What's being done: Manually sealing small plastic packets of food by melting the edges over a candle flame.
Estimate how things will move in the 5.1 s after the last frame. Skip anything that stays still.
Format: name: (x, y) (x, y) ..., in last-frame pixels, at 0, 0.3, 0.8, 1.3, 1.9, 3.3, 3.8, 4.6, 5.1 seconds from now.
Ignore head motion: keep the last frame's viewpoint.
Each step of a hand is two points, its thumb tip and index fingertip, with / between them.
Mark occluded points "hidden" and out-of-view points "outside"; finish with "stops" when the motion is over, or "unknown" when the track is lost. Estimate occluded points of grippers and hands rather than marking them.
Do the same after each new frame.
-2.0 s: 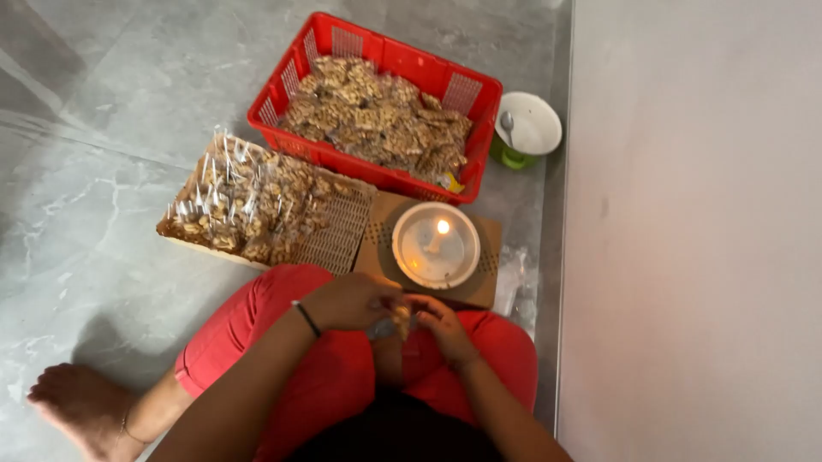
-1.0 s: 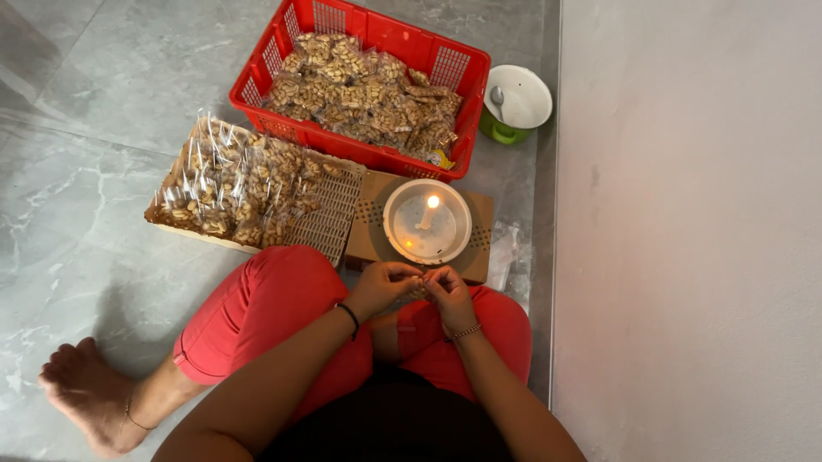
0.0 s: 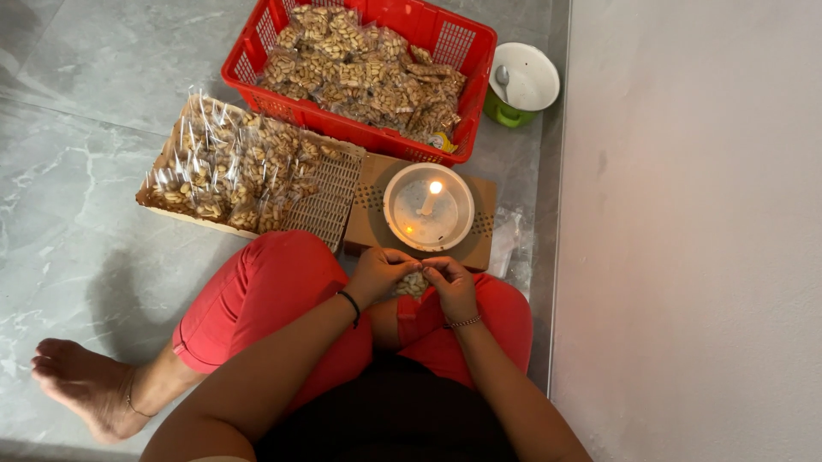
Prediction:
small clear packet of peanuts: (412, 282) (413, 282) (418, 285) (421, 284) (420, 284) (410, 274) (412, 260) (412, 221) (419, 221)
left hand: (422, 265)/(421, 263) (420, 262)/(418, 257) (423, 264)/(420, 259) (417, 264)/(420, 256) (414, 262)/(415, 260) (415, 259)/(415, 257) (406, 247)/(403, 248) (402, 204)/(397, 210) (408, 203)/(404, 209)
right hand: (424, 267)/(425, 262) (425, 267)/(428, 264) (428, 269)/(432, 264) (436, 272)/(435, 265) (436, 272)/(432, 270) (420, 262)/(419, 265) (422, 246)/(422, 249) (422, 205)/(422, 210) (432, 205)/(430, 210)

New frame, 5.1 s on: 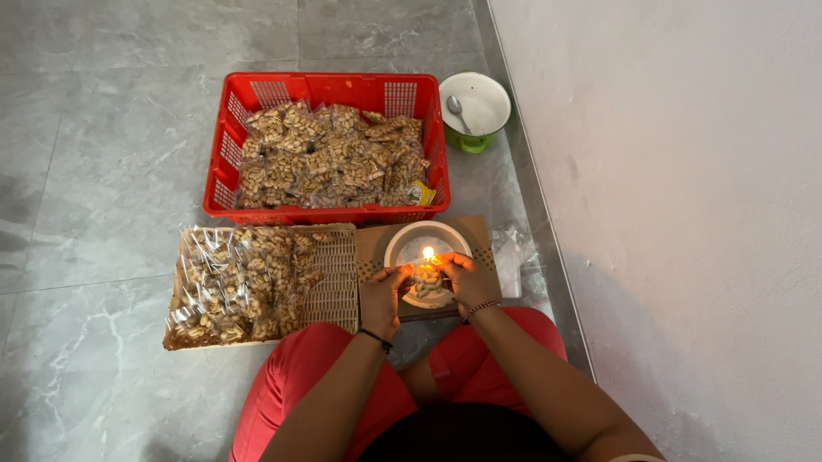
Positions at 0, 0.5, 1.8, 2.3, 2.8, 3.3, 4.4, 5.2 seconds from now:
small clear packet of peanuts: (426, 278) (435, 277) (438, 278) (423, 295) (430, 326) (427, 326) (414, 322) (427, 324)
left hand: (412, 266)/(409, 271) (419, 265)/(417, 269) (423, 265)/(420, 265) (412, 282)/(407, 278) (424, 311)/(421, 307) (418, 324)/(412, 312) (435, 332)/(423, 307) (432, 331)/(427, 317)
right hand: (434, 261)/(434, 265) (441, 258)/(442, 263) (448, 260)/(448, 264) (431, 278)/(433, 281) (433, 307)/(431, 308) (424, 343)/(427, 324) (428, 338)/(426, 330) (437, 330)/(436, 328)

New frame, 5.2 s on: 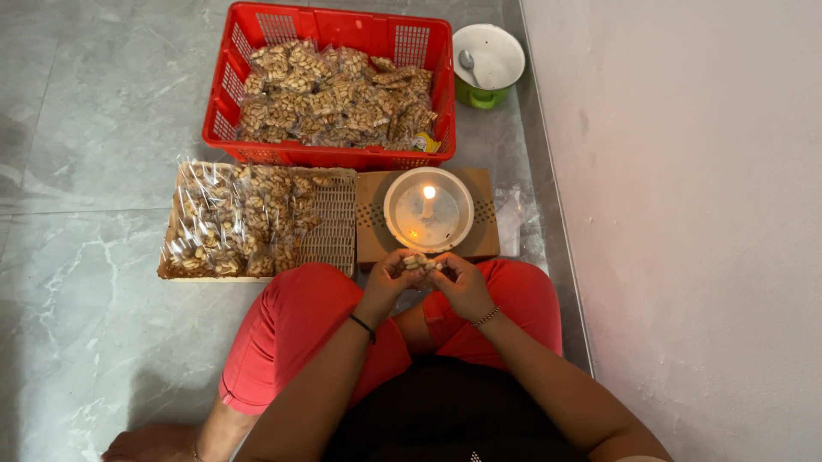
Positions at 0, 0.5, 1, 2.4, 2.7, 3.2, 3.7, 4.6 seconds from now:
small clear packet of peanuts: (420, 264) (420, 265) (391, 258) hidden hidden hidden hidden hidden
small clear packet of peanuts: hidden hidden hidden hidden hidden (330, 207) (425, 289) (425, 290)
left hand: (425, 272)/(421, 258) (424, 270)/(419, 264) (401, 257)/(392, 253) (328, 195)/(321, 181) (338, 193)/(333, 185) (330, 210)/(325, 212) (420, 297)/(414, 295) (433, 277)/(431, 273)

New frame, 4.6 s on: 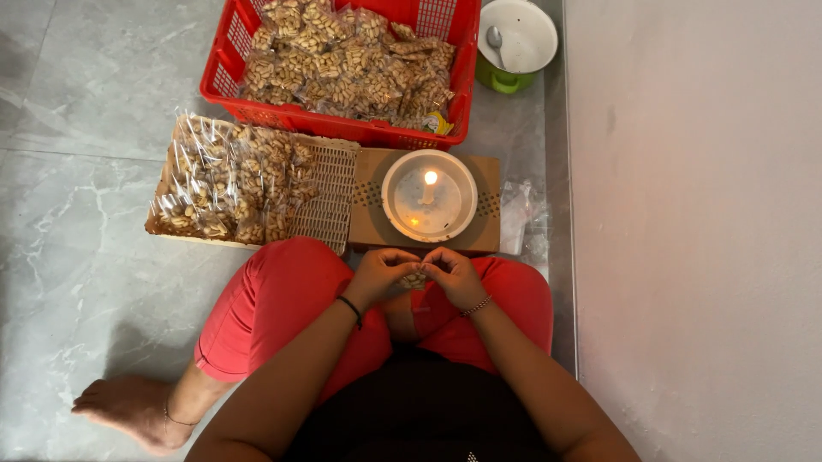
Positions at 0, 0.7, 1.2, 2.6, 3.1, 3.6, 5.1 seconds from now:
small clear packet of peanuts: (412, 278) (413, 275) (417, 272) (416, 267) (415, 265) (417, 262) (401, 229)
left hand: (422, 267)/(421, 262) (417, 262)/(416, 257) (409, 259)/(413, 253) (421, 262)/(418, 252) (414, 255)/(414, 252) (412, 252)/(411, 248) (392, 217)/(388, 220)
right hand: (419, 267)/(420, 266) (421, 262)/(423, 260) (427, 263)/(423, 255) (424, 255)/(425, 257) (423, 256)/(423, 257) (429, 249)/(428, 250) (416, 215)/(416, 221)

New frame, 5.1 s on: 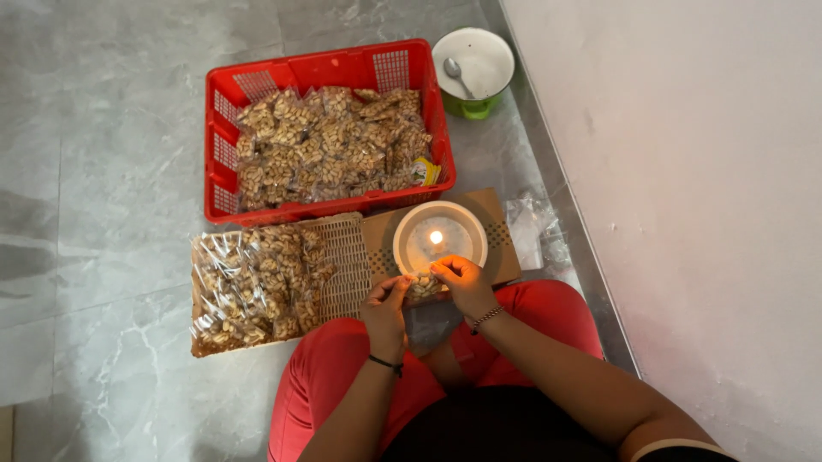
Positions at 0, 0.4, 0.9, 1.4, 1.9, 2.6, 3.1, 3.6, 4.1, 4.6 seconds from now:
small clear packet of peanuts: (423, 284) (424, 279) (424, 272) (428, 268) (433, 265) (438, 262) (446, 259) (453, 258) (459, 257) (445, 259)
left hand: (410, 276)/(408, 279) (408, 271)/(409, 278) (406, 270)/(406, 269) (408, 263)/(409, 262) (411, 260)/(411, 262) (418, 257)/(419, 260) (426, 253)/(424, 256) (434, 249)/(434, 252) (439, 247)/(441, 251) (427, 250)/(426, 255)
right hand: (432, 266)/(434, 271) (429, 259)/(432, 263) (432, 252)/(433, 257) (437, 245)/(438, 252) (442, 244)/(439, 250) (448, 241)/(446, 247) (458, 240)/(455, 247) (467, 240)/(465, 247) (473, 239)/(470, 246) (460, 241)/(457, 247)

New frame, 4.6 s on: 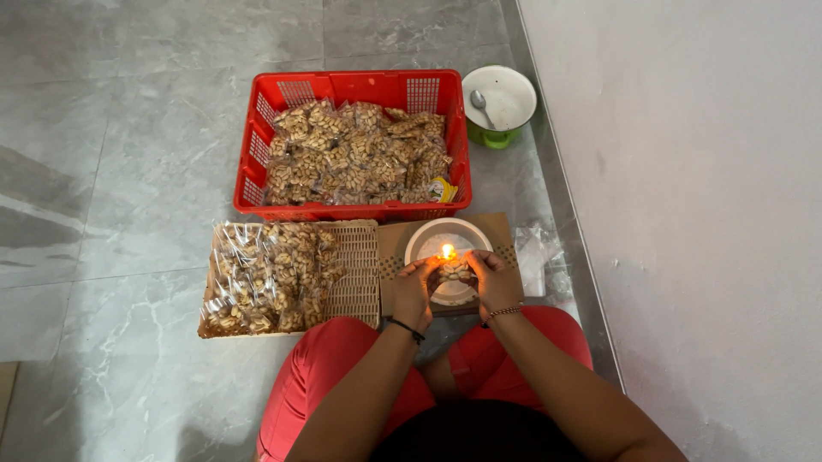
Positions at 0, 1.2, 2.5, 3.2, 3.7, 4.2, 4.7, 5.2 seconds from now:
small clear packet of peanuts: (453, 269) (453, 312) (435, 306) (461, 315) (425, 302) hidden hidden hidden
left hand: (438, 259)/(435, 264) (452, 299)/(447, 295) (440, 311)/(443, 290) (462, 316)/(460, 312) (431, 306)/(426, 300) (314, 171)/(297, 177) (334, 253)/(341, 242) (352, 270)/(346, 240)
right hand: (470, 254)/(467, 259) (457, 299)/(459, 300) (466, 314)/(467, 303) (470, 311)/(468, 309) (467, 326)/(454, 335) (458, 330)/(451, 332) stops

